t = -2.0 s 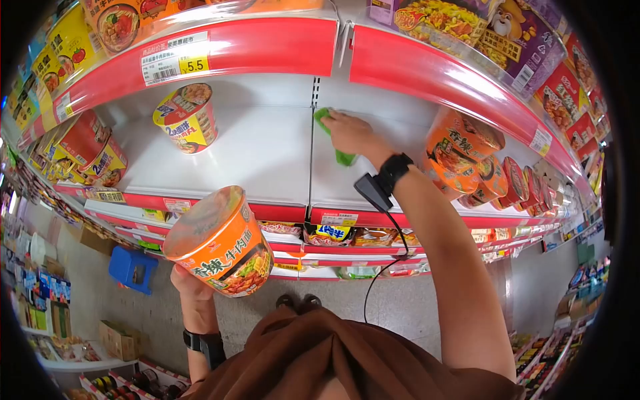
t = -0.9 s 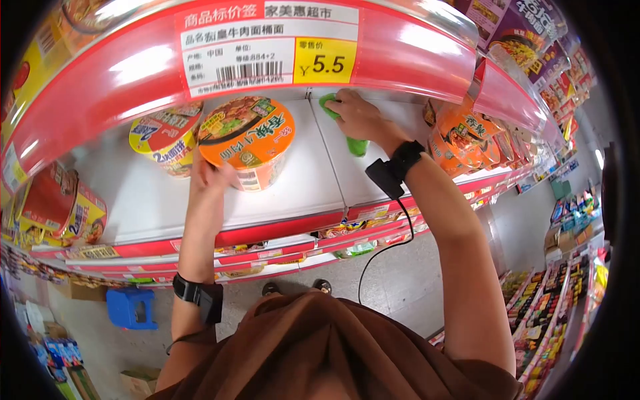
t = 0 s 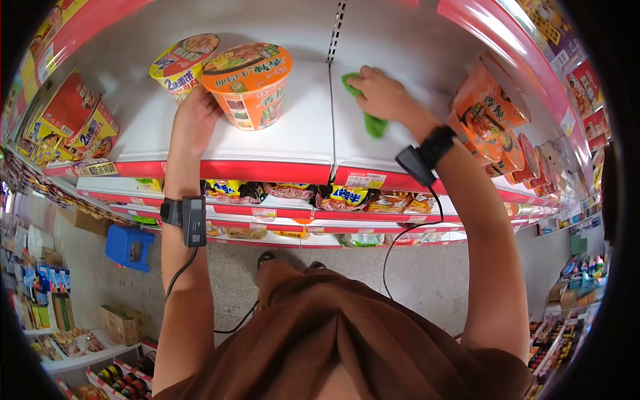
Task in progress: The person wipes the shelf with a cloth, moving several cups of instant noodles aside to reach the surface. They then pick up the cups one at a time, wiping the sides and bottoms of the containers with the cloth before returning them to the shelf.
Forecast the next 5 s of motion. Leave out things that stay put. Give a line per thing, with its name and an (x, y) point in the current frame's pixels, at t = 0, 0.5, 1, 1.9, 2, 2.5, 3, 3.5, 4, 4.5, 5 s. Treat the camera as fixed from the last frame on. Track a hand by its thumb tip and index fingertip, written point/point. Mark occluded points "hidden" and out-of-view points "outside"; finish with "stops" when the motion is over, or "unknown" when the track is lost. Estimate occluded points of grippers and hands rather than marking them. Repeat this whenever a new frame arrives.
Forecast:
green cleaning cloth: (364, 104) (378, 118) (366, 105) (359, 90) (368, 106) (372, 111) (363, 99) (360, 89) (359, 88) (363, 93) (378, 123)
right hand: (363, 96)/(349, 85) (377, 108)/(357, 95) (365, 95)/(349, 84) (360, 83)/(341, 73) (368, 99)/(350, 91) (373, 102)/(355, 93) (363, 90)/(347, 82) (358, 83)/(346, 78) (356, 80)/(344, 75) (362, 86)/(345, 81) (378, 112)/(355, 103)

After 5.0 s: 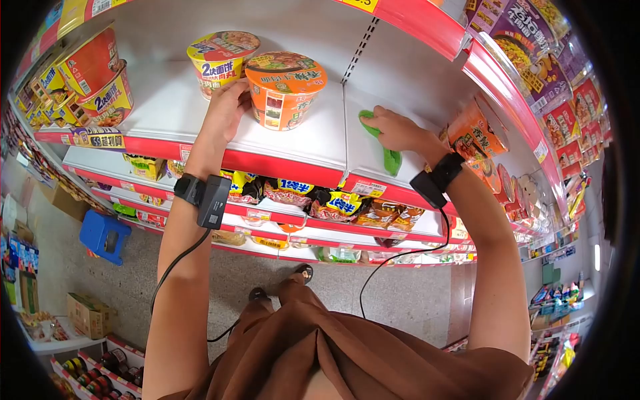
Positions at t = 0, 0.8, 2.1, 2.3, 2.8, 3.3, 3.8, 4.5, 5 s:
green cleaning cloth: (382, 142) (374, 146) (348, 110) (345, 102) (348, 118) (353, 114) (350, 98) (364, 122) (367, 128)
right hand: (383, 133)/(364, 122) (377, 141)/(354, 127) (338, 97)/(322, 91) (333, 86)/(323, 82) (359, 125)/(334, 111) (361, 117)/(336, 103) (356, 102)/(336, 90) (368, 123)/(351, 109) (373, 131)/(353, 113)

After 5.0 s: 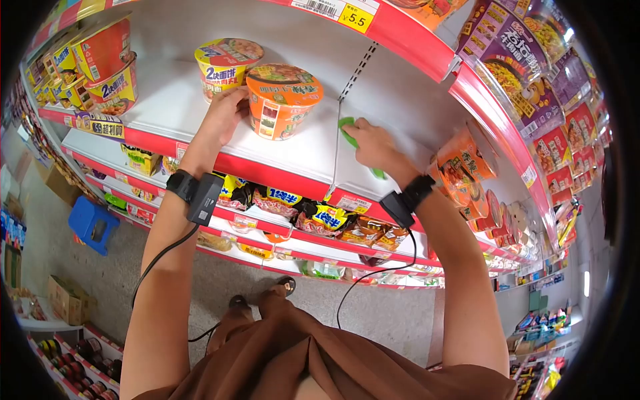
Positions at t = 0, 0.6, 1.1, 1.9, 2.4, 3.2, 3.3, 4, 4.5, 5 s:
orange instant noodle cup: (283, 101) (283, 101) (283, 101) (283, 101) (283, 101) (283, 101) (283, 101) (283, 101) (282, 100) (277, 71)
green cleaning cloth: (358, 145) (359, 126) (371, 163) (373, 157) (363, 133) (363, 136) (365, 147) (345, 121) (348, 158) (306, 155)
left hand: (245, 87)/(254, 88) (245, 88)/(255, 88) (245, 88)/(255, 87) (245, 89)/(254, 88) (244, 89)/(254, 88) (244, 88)/(255, 87) (244, 89)/(255, 87) (244, 89)/(254, 88) (251, 77)/(259, 78) (278, 81)/(250, 41)
right hand: (364, 149)/(346, 129) (359, 124)/(349, 114) (372, 161)/(358, 146) (374, 152)/(359, 140) (363, 129)/(352, 121) (363, 131)/(348, 120) (366, 142)/(346, 130) (341, 111)/(328, 101) (350, 158)/(322, 144) (321, 159)/(282, 154)

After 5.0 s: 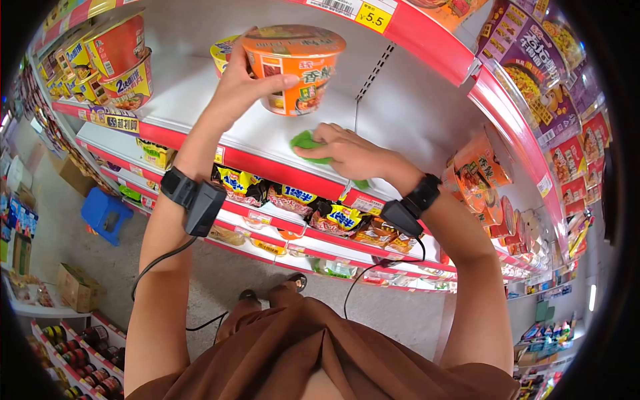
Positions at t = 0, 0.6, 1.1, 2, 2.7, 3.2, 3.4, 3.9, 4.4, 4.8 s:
orange instant noodle cup: (293, 69) (232, 88) (234, 87) (306, 101) stops
green cleaning cloth: (322, 154) (316, 135) (301, 119) (373, 129) (386, 160) (380, 135) (386, 155) (382, 154) (372, 135) (372, 153)
left hand: (295, 79)/(265, 39) (227, 103)/(207, 57) (231, 100)/(210, 65) (315, 117)/(284, 66) (313, 124)/(284, 67) stops
right hand: (337, 159)/(298, 153) (338, 143)/(301, 136) (312, 123)/(278, 114) (378, 136)/(362, 113) (384, 147)/(372, 132) (380, 126)/(369, 115) (386, 144)/(371, 129) (380, 143)/(366, 126) (372, 121)/(361, 111) (370, 145)/(353, 128)

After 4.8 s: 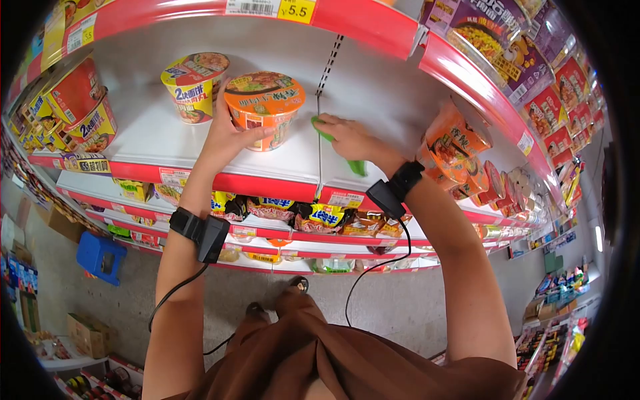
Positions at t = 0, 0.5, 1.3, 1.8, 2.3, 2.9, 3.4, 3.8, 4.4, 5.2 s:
green cleaning cloth: (340, 146) (328, 124) (376, 165) (360, 154) (334, 115) (340, 122) (387, 166) (380, 139) (379, 150) (374, 144)
left hand: (269, 130)/(232, 80) (269, 130)/(242, 83) (358, 180)/(370, 166) (364, 168)/(367, 153) (332, 119)/(329, 114) (333, 125)/(332, 122) (380, 169)/(391, 161) (375, 148)/(381, 139) (370, 160)/(379, 154) (364, 159)/(378, 152)
right hand: (336, 139)/(316, 124) (320, 115)/(314, 112) (392, 189)/(382, 170) (409, 208)/(403, 189) (402, 204)/(399, 184) (400, 213)/(402, 188) (420, 231)/(422, 210) (423, 237)/(423, 221) (428, 251)/(428, 238) (429, 249)/(429, 237)

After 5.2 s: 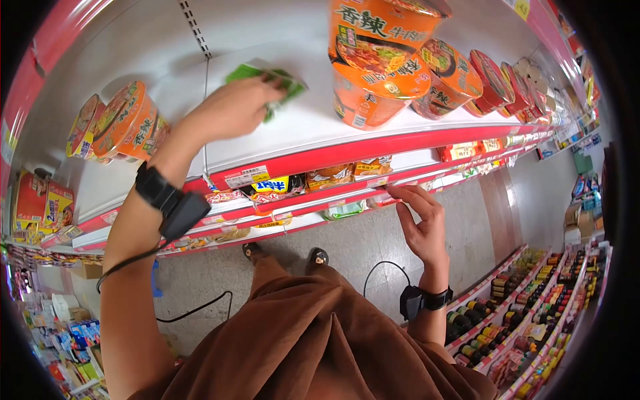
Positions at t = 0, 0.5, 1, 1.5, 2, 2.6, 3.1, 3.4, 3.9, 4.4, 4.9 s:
green cleaning cloth: (268, 87) (338, 128) (237, 153) (357, 151) (207, 179) (306, 164) (333, 157) (269, 182) (357, 204) (347, 201) (337, 206)
left hand: (259, 113)/(281, 94) (328, 139)/(345, 128) (230, 145)/(246, 141) (355, 144)/(371, 135) (205, 176)/(211, 160) (323, 189)/(328, 182) (352, 183)/(355, 177) (288, 197)/(290, 195) (338, 222)/(352, 197) (293, 166)/(299, 151) (291, 164)/(294, 153)
right hand: (401, 205)/(395, 189) (404, 216)/(399, 202) (407, 219)/(402, 207) (404, 219)/(397, 208) (394, 210)/(387, 200) (401, 219)/(395, 208) (395, 217)/(389, 206) (397, 218)/(389, 208) (347, 197)/(353, 168) (341, 202)/(343, 156) (333, 207)/(331, 167)

